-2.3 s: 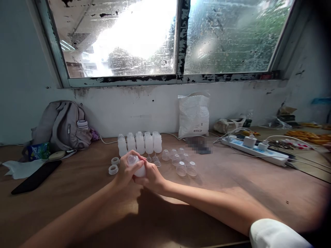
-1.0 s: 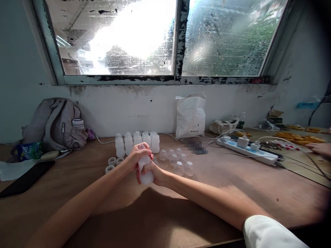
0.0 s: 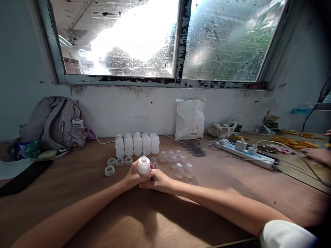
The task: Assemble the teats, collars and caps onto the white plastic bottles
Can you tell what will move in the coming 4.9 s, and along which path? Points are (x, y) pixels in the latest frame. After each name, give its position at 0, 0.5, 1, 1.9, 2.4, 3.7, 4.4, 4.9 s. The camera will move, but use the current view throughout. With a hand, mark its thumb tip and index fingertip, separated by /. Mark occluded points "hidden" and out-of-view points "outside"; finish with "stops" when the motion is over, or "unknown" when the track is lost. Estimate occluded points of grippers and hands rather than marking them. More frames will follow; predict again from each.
white collar with teat: (144, 163) (142, 161) (142, 158) (144, 157) (143, 157) (148, 157) (145, 157) (143, 158)
clear dome cap: (163, 157) (163, 157) (160, 144) (145, 152) (144, 150) (149, 153) (146, 152) (143, 153)
left hand: (153, 175)/(153, 167) (148, 180)/(148, 170) (141, 177)/(147, 165) (147, 179)/(149, 162) (145, 169)/(146, 165) (151, 176)/(150, 163) (149, 176)/(148, 166) (147, 178)/(147, 172)
right hand: (144, 186)/(145, 184) (163, 152)/(160, 149) (160, 148)/(157, 143) (147, 158)/(139, 153) (144, 148)/(142, 145) (140, 141)/(145, 153) (139, 149)/(142, 156) (137, 152)/(143, 159)

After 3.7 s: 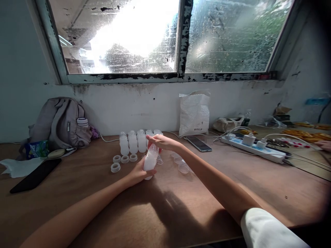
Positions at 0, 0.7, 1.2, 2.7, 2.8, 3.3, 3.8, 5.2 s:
white plastic bottle: (149, 166) (148, 167) (147, 168) (147, 167) (147, 166) (169, 125) (167, 138) (166, 137)
white collar with teat: (153, 153) (150, 153) (148, 155) (146, 152) (147, 151) (172, 115) (167, 130) (166, 129)
clear dome cap: (154, 149) (151, 148) (148, 150) (146, 147) (147, 146) (173, 112) (167, 127) (166, 126)
left hand: (157, 171)/(155, 159) (154, 172)/(153, 163) (153, 174)/(153, 168) (154, 167)/(153, 157) (155, 169)/(152, 156) (155, 174)/(155, 167) (156, 174)/(156, 169) (137, 167)/(136, 158)
right hand: (144, 138)/(150, 150) (144, 145)/(147, 153) (142, 149)/(148, 155) (143, 154)/(143, 138) (144, 151)/(145, 133) (168, 117)/(173, 110) (164, 135)/(167, 129) (155, 169)/(155, 161)

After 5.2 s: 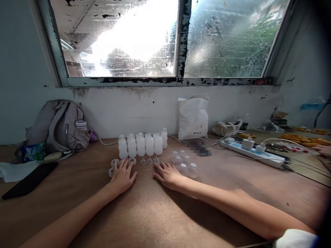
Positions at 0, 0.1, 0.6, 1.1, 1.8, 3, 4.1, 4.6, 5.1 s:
white collar ring: (133, 161) (133, 161) (135, 161) (135, 161) (140, 168) (143, 176) (148, 174) stops
clear silicone teat: (157, 166) (155, 168) (142, 178) (143, 179) (144, 179) (146, 180) (148, 176) (146, 178) (146, 179)
left hand: (135, 172)/(134, 162) (135, 172)/(134, 162) (136, 172)/(137, 164) (137, 172)/(138, 161) (139, 172)/(139, 169) (144, 175)/(145, 174) (147, 175)/(147, 173) (143, 175)/(145, 174) (146, 173)/(146, 174)
right hand: (154, 174)/(154, 166) (153, 175)/(152, 166) (144, 189)/(138, 178) (145, 188)/(138, 180) (147, 187)/(140, 182) (150, 180)/(147, 177) (151, 174)/(149, 172) (149, 176)/(149, 173) (147, 173)/(146, 173)

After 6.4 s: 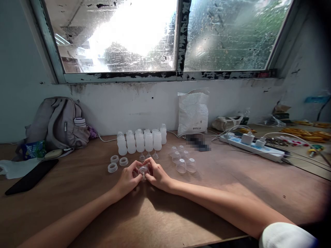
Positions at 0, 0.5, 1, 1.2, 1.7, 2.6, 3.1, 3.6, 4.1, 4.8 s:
white collar ring: (143, 171) (142, 171) (141, 171) (142, 173) (139, 174) (139, 173) (138, 172) (138, 173) (137, 166) (137, 166)
clear silicone teat: (144, 173) (143, 174) (142, 174) (143, 177) (142, 176) (143, 170) (142, 170) (140, 172) (138, 164) (137, 162)
left hand: (142, 174)/(144, 168) (142, 169)/(143, 171) (142, 170)/(141, 173) (143, 171)/(142, 174) (141, 173)/(143, 170) (142, 171)/(138, 171) (140, 172)/(143, 168) (141, 174)/(144, 171) (138, 163)/(141, 161) (141, 165)/(141, 159)
right hand: (147, 174)/(144, 167) (144, 171)/(143, 169) (143, 171)/(142, 169) (144, 172)/(143, 171) (144, 172)/(142, 172) (145, 164)/(148, 168) (145, 165)/(145, 168) (147, 161)/(147, 162) (156, 124)/(156, 124) (154, 126)/(155, 124)

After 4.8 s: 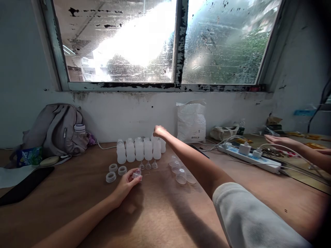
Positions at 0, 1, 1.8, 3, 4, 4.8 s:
white collar ring: (137, 176) (136, 154) (149, 165) (156, 168) (159, 171) (160, 171)
clear silicone teat: (138, 172) (137, 150) (149, 160) (159, 163) (164, 167) (163, 169)
white plastic bottle: (155, 141) (151, 177) (150, 180) stops
left hand: (142, 176)/(141, 168) (137, 156)/(137, 149) (151, 168)/(149, 159) (151, 174)/(154, 168) (153, 176)/(156, 171) (154, 179)/(153, 170)
right hand: (154, 135)/(155, 133) (152, 169)/(152, 166) (148, 167)/(147, 158) (162, 168)/(155, 162) (165, 173)/(160, 166) (159, 170)/(160, 171)

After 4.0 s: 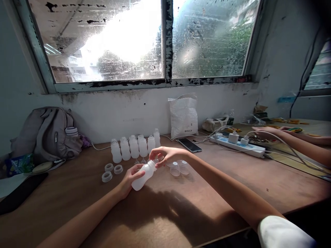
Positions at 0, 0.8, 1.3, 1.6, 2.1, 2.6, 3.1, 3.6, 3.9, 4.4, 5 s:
white collar ring: (151, 166) (152, 166) (151, 166) (150, 167) (152, 172) (146, 184) (146, 176) (147, 175) (146, 173) (144, 172) (150, 176)
clear silicone teat: (156, 162) (155, 163) hidden hidden hidden hidden (151, 174) (153, 173) (152, 172) (149, 170) (155, 174)
white plastic bottle: (142, 178) (142, 176) (142, 174) (141, 173) (144, 173) (138, 178) (136, 180) (136, 178) (135, 178) (133, 176) (137, 181)
clear dome cap: (175, 169) (175, 169) (175, 169) (175, 169) (175, 169) (175, 169) (175, 169) (173, 169) (162, 160) (153, 169) (154, 175)
left hand: (145, 171)/(148, 166) (147, 174)/(146, 166) (146, 177)/(143, 168) (146, 178)/(143, 168) (137, 171)/(145, 165) (132, 172)/(140, 170) (136, 185)/(136, 172) (138, 187)/(138, 169) (138, 185)/(138, 171) (137, 182)/(135, 170) (140, 188)/(138, 173)
right hand: (156, 167)/(152, 161) (150, 165)/(152, 166) (150, 168)/(152, 168) (150, 169)/(155, 169) (152, 184)/(154, 177) (149, 191)/(149, 191) (144, 165)/(149, 175) (170, 167)/(173, 167) (168, 160)/(166, 157) (162, 170)/(159, 166) (158, 178)/(155, 170)

